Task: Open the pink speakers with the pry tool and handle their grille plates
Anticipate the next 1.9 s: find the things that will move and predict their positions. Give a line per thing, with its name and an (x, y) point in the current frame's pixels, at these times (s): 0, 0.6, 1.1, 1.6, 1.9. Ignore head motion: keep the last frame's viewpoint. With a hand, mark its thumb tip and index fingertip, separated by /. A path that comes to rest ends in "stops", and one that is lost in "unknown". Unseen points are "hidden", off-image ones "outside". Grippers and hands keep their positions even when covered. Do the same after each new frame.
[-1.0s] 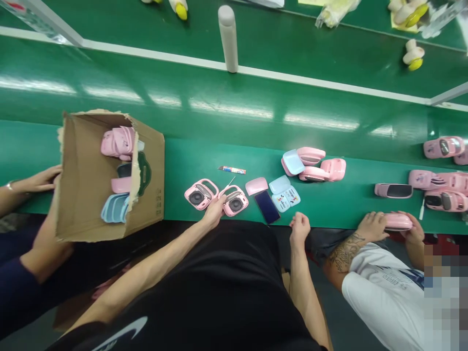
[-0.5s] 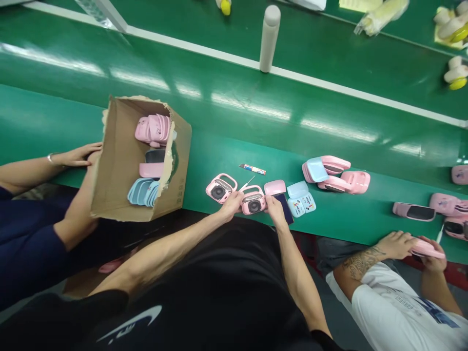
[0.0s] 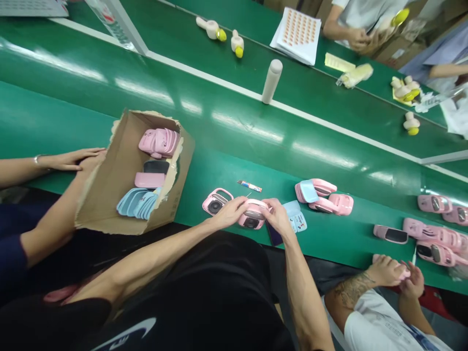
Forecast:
pink speaker with handle: (252, 215) (291, 151) (297, 147) (300, 145) (300, 145)
pink speaker with handle: (217, 203) (217, 203) (219, 207) (234, 202) (234, 207)
left hand: (250, 204)/(250, 206) (218, 184)/(217, 185) (224, 196)/(222, 195) (232, 182)/(233, 190) (235, 185)/(234, 192)
right hand: (262, 208)/(260, 203) (300, 152)/(296, 151) (304, 153)/(304, 139) unknown

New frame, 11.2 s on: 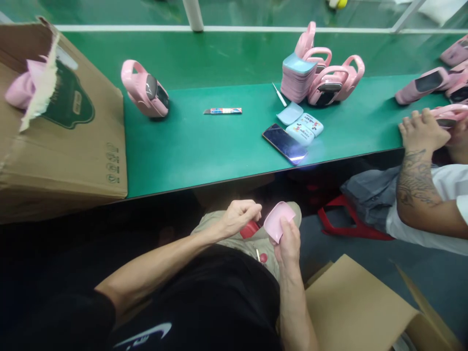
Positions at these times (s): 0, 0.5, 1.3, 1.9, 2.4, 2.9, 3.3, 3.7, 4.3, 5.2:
curved pink plastic plate: (279, 221) (277, 219) (290, 260) (302, 271) (315, 275) (311, 268) (308, 262) (293, 250) (290, 246) (284, 230)
dark mesh grille sheet: hidden hidden hidden hidden hidden outside (425, 343) (315, 245) (300, 242) (285, 233)
left hand: (263, 206)/(257, 222) (264, 216)/(255, 229) (308, 251)/(303, 236) (318, 263)/(305, 259) (329, 267)/(318, 262) unknown
right hand: (281, 215)/(278, 220) (283, 213)/(276, 218) (292, 243)/(291, 250) outside (369, 348)/outside outside outside/(424, 346) (327, 254)/(325, 260) (313, 250)/(314, 260) (290, 234)/(290, 233)

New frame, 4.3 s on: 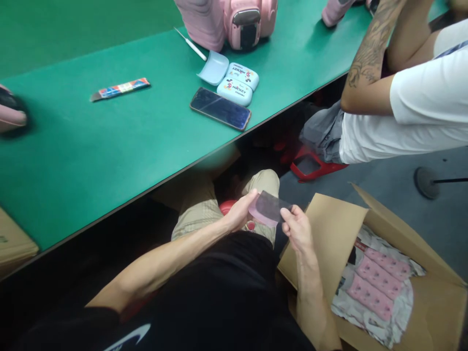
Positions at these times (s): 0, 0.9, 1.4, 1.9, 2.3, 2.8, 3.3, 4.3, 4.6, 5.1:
curved pink plastic plate: (263, 213) (254, 201) (249, 200) (247, 196) (244, 200) (241, 196) stops
dark mesh grille sheet: (271, 206) (256, 204) (250, 201) (247, 199) (244, 198) (241, 196) stops
left hand: (260, 191)/(266, 199) (247, 197)/(251, 189) (244, 195)/(247, 188) (242, 196)/(244, 183) (238, 187)/(241, 189) (235, 187)/(239, 185) (233, 183)/(237, 182) (227, 191)/(234, 180) (225, 196)/(232, 180) (224, 198)/(233, 180)
right hand: (282, 208)/(287, 215) (260, 203)/(262, 202) unknown

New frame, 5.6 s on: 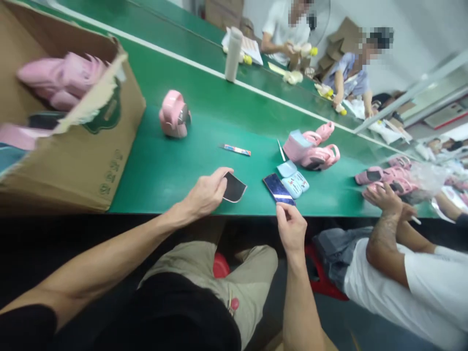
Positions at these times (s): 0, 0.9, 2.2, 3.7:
thin white pry tool: (282, 151) (254, 182) (226, 213) (226, 211)
curved pink plastic plate: (233, 187) (209, 189) (217, 198) (220, 199)
dark mesh grille sheet: (233, 187) (209, 189) (217, 198) (219, 200)
left hand: (226, 182)/(233, 179) (208, 182)/(215, 183) (217, 194)/(220, 196) (218, 199)/(221, 199)
right hand: (279, 206)/(275, 204) (251, 189)/(253, 198) (229, 227)/(227, 212) (230, 229)/(227, 211)

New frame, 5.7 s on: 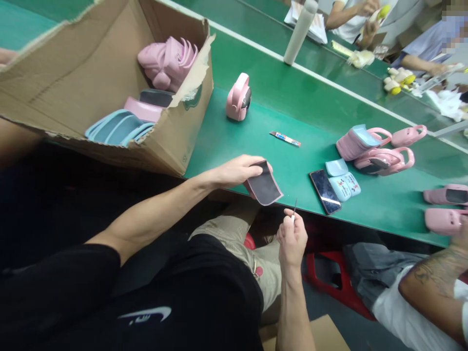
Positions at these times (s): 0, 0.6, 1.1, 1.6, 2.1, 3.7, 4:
thin white pry tool: (294, 214) (303, 227) (300, 230) (298, 230) (291, 240) (291, 236) (290, 235)
curved pink plastic plate: (264, 183) (272, 228) (273, 234) (272, 233) (273, 233) (276, 240) (276, 240)
dark mesh grille sheet: (264, 182) (271, 226) (274, 231) (272, 232) (273, 233) (276, 240) (276, 240)
left hand: (264, 172)/(271, 174) (269, 224)/(280, 225) (269, 232)/(278, 235) (269, 229)/(275, 232) (274, 225)/(275, 223) (273, 230)/(273, 236) (270, 235)/(273, 236)
right hand: (286, 215)/(284, 207) (296, 233)/(290, 232) (295, 234)/(287, 240) (294, 231)/(287, 237) (298, 237)/(285, 237) (281, 245)/(282, 240) (282, 245)/(281, 240)

